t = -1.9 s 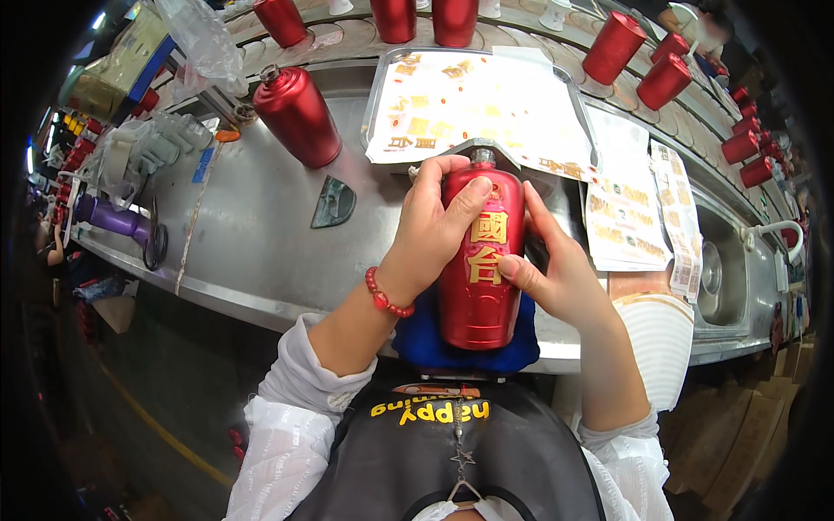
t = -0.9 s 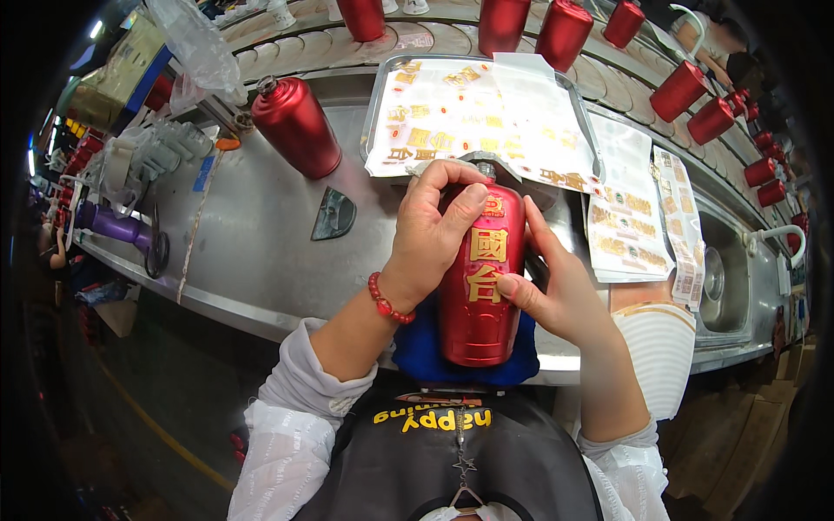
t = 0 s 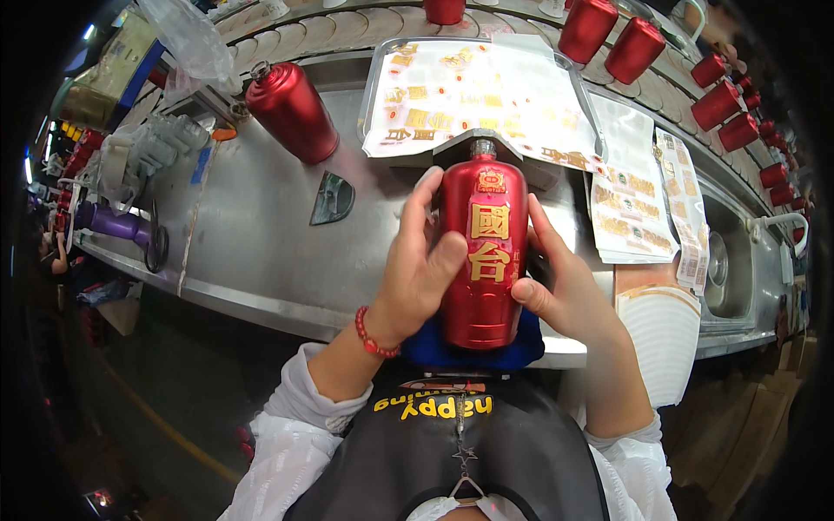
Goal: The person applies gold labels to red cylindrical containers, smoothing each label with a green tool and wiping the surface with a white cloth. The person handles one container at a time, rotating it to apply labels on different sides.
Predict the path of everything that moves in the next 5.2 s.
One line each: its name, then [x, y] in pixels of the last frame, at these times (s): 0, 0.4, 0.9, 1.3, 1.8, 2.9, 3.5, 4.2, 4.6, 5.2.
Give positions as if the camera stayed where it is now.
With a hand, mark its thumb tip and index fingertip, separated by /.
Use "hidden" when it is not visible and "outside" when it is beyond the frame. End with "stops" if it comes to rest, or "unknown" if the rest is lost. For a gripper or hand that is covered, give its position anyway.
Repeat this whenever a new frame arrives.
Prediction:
red bottle with gold characters: [482, 253] [473, 245] stops
dark green scraper: hidden [523, 283] [526, 257] hidden hidden hidden hidden hidden hidden [528, 194]
left hand: [467, 241]/[440, 173] [473, 338]/[436, 223] [443, 254]/[425, 180] [460, 245]/[429, 177] [459, 245]/[432, 178] [458, 164]/[465, 147] [475, 169]/[465, 156] [460, 166]/[455, 149] [461, 192]/[449, 150] [470, 286]/[489, 215]
right hand: [503, 288]/[532, 195] [486, 344]/[523, 205] [496, 262]/[518, 195] [496, 252]/[513, 194] [502, 241]/[510, 189] [486, 260]/[511, 191] unknown

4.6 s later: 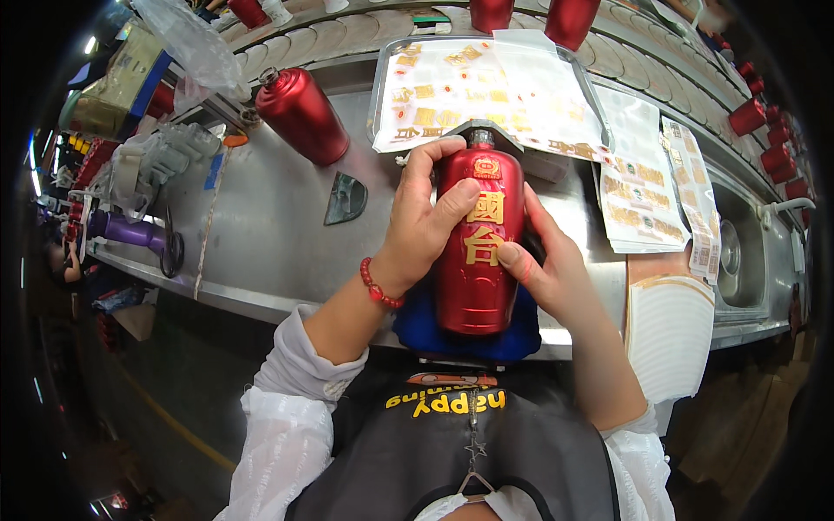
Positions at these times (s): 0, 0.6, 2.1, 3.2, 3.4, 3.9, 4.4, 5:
red bottle with gold characters: [480, 240] [479, 237] [479, 238] [480, 243] [481, 240] [468, 233] [463, 236] [480, 238]
dark green scraper: hidden [536, 184] [488, 228] [533, 246] [556, 258] hidden hidden hidden
gold label strip with green seal: [633, 171] [633, 171] [633, 171] [633, 171] [633, 171] [633, 171] [638, 172] [651, 164]
left hand: [471, 186]/[458, 145] [483, 277]/[499, 207] [479, 335]/[433, 240] [484, 268]/[519, 201] [486, 274]/[517, 216] [449, 345]/[476, 289] [443, 347]/[469, 297] [454, 250]/[472, 200]
right hand: [497, 248]/[521, 185] [525, 192]/[533, 163] [487, 244]/[489, 224] [537, 215]/[530, 215] [564, 236]/[560, 229] [677, 189]/[659, 173] [656, 181]/[670, 184] [666, 141]/[677, 143]

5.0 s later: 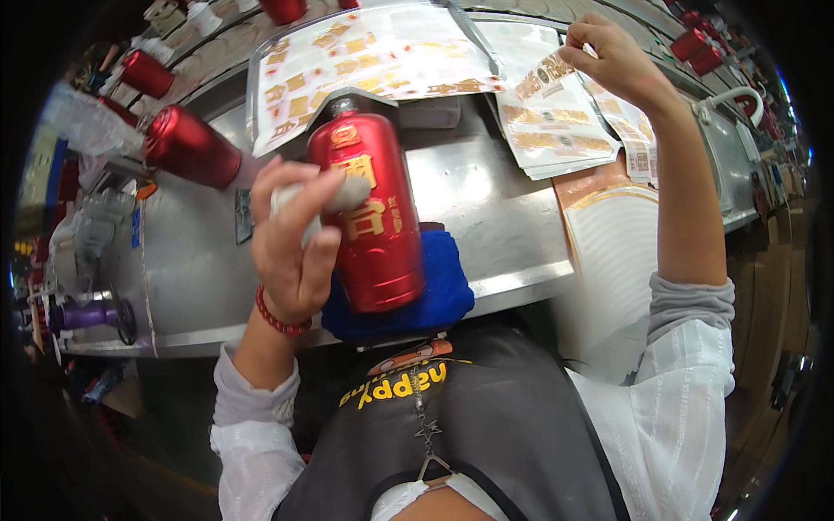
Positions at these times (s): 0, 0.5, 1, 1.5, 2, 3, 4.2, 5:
dark green scraper: hidden [595, 198] [548, 213] [522, 221] [506, 226] hidden [449, 241] hidden
gold label strip with green seal: [543, 76] [362, 360] [381, 273] [384, 262] [388, 258] [386, 252] stops
left hand: [333, 230]/[340, 173] [352, 274]/[344, 270] [349, 266]/[343, 268] [352, 258]/[345, 260] [354, 257]/[344, 262] [351, 269]/[316, 204] [374, 282]/[321, 192] [386, 306]/[318, 205]
right hand: [564, 54]/[579, 54] [521, 225]/[545, 214] [466, 227]/[482, 234] [466, 226]/[482, 230] [463, 225]/[478, 229] [445, 234]/[448, 185] [409, 280]/[420, 172] [423, 280]/[414, 264]

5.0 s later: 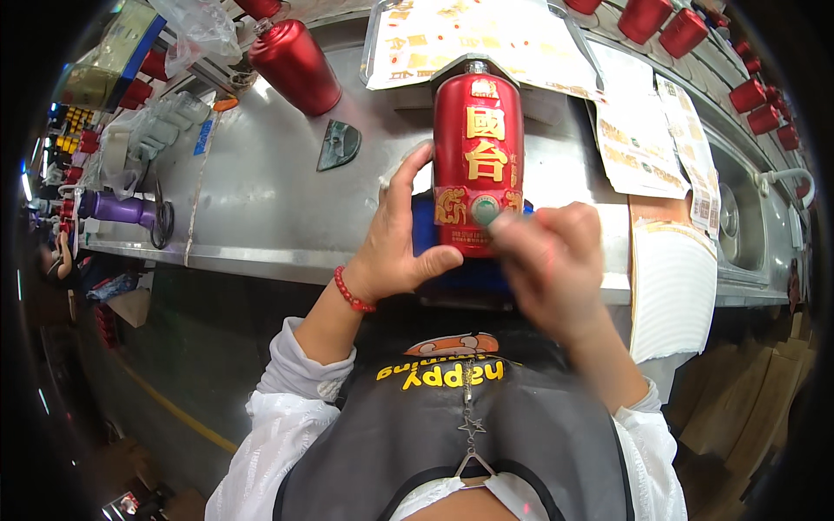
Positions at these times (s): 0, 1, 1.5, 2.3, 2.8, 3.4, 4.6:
dark green scraper: hidden [544, 228] [552, 226] [559, 220] [560, 220] [557, 224] [555, 225]
left hand: [467, 261]/[422, 150] [474, 252]/[434, 188] [473, 256]/[433, 188] [433, 214]/[438, 196] [430, 219]/[441, 205] [433, 214]/[438, 188] [447, 199]/[440, 192]
right hand: [514, 243]/[516, 221] [547, 203]/[543, 204] [555, 202]/[550, 201] [563, 207]/[559, 201] stops

